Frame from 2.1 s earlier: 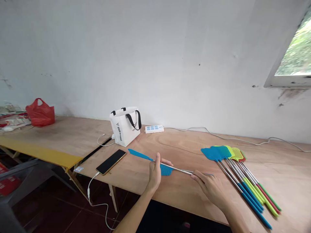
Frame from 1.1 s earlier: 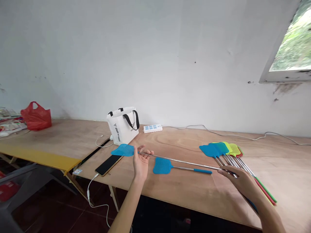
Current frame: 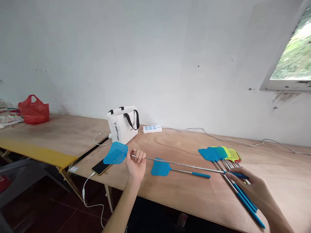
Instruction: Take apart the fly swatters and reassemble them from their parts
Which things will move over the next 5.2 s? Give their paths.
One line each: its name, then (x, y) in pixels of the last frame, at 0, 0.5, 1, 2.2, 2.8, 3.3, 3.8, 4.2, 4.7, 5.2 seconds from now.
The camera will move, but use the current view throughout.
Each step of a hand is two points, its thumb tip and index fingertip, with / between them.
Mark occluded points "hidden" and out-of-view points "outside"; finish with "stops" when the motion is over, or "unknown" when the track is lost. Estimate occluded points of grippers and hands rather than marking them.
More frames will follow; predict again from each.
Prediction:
blue telescopic fly swatter: (177, 164) (182, 166) (185, 173) (183, 185) (182, 188) (182, 189) (183, 185) (184, 181) (185, 176) (183, 178)
left hand: (130, 148)/(134, 153) (138, 151)/(141, 166) (146, 154)/(148, 170) (177, 168)/(186, 168) (181, 174)/(188, 168) (181, 175)/(196, 179) (182, 173)/(189, 167) (176, 167)/(185, 166) (182, 170)/(187, 175) (179, 171)/(185, 180)
right hand: (227, 174)/(229, 174) (230, 162)/(225, 168) (205, 167)/(211, 183) (181, 176)/(176, 174) unknown

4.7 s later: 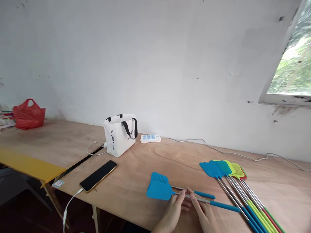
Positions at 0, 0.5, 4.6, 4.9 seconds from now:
blue telescopic fly swatter: (187, 197) (184, 198) (187, 191) (188, 189)
left hand: (184, 189)/(189, 195) (180, 189)/(186, 202) (181, 191)/(191, 188) (186, 189)/(189, 186)
right hand: (191, 197)/(186, 191) (188, 200)/(189, 212) unknown

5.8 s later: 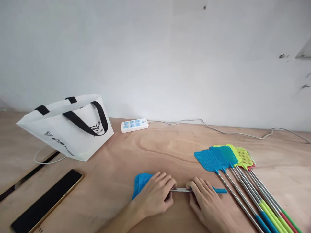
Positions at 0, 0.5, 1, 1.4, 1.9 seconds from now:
blue telescopic fly swatter: (179, 190) (177, 188) (214, 184) (216, 193) (219, 191)
blue telescopic fly swatter: (179, 188) (177, 184) (215, 175) (219, 187) (221, 186)
left hand: (170, 193)/(172, 191) (165, 185)/(170, 186) (177, 188)/(182, 185) (181, 197)/(186, 195) (181, 198)/(186, 195)
right hand: (194, 192)/(188, 191) (193, 192)/(184, 187) (228, 203)/(213, 178) (224, 217)/(219, 192) (232, 208)/(223, 199)

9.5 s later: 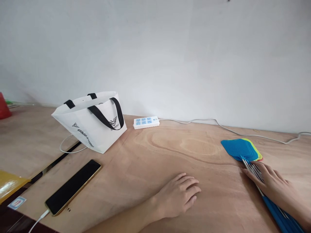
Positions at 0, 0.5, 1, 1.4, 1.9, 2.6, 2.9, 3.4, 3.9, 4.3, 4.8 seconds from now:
bunch of colorful fly swatters: (255, 171) (255, 171) (255, 172) (254, 172) (255, 171) (259, 174) (267, 183) (276, 197) stops
smartphone with white charging cable: (74, 186) (74, 186) (74, 186) (74, 186) (74, 186) (74, 186) (74, 185) (91, 179) (111, 183) (115, 185) (116, 184)
left hand: (197, 198)/(201, 194) (197, 198)/(201, 194) (197, 198)/(201, 194) (197, 198)/(201, 194) (197, 198)/(201, 194) (145, 178)/(149, 166) (94, 179)/(84, 168) (101, 181)/(88, 177) (121, 182)/(110, 173) (125, 182)/(110, 173) (123, 187)/(113, 174)

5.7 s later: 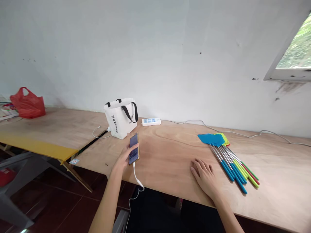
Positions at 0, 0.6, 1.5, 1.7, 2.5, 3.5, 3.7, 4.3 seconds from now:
smartphone with white charging cable: (134, 149) (142, 144) (143, 142) (143, 142) (143, 140) (139, 142) (138, 141) (123, 152)
left hand: (140, 144)/(138, 143) (142, 146)/(143, 140) (145, 152)/(144, 138) (144, 151)/(144, 139) (143, 146)/(143, 135) (135, 140)/(143, 137) (133, 139)/(142, 136) (122, 150)/(120, 146)

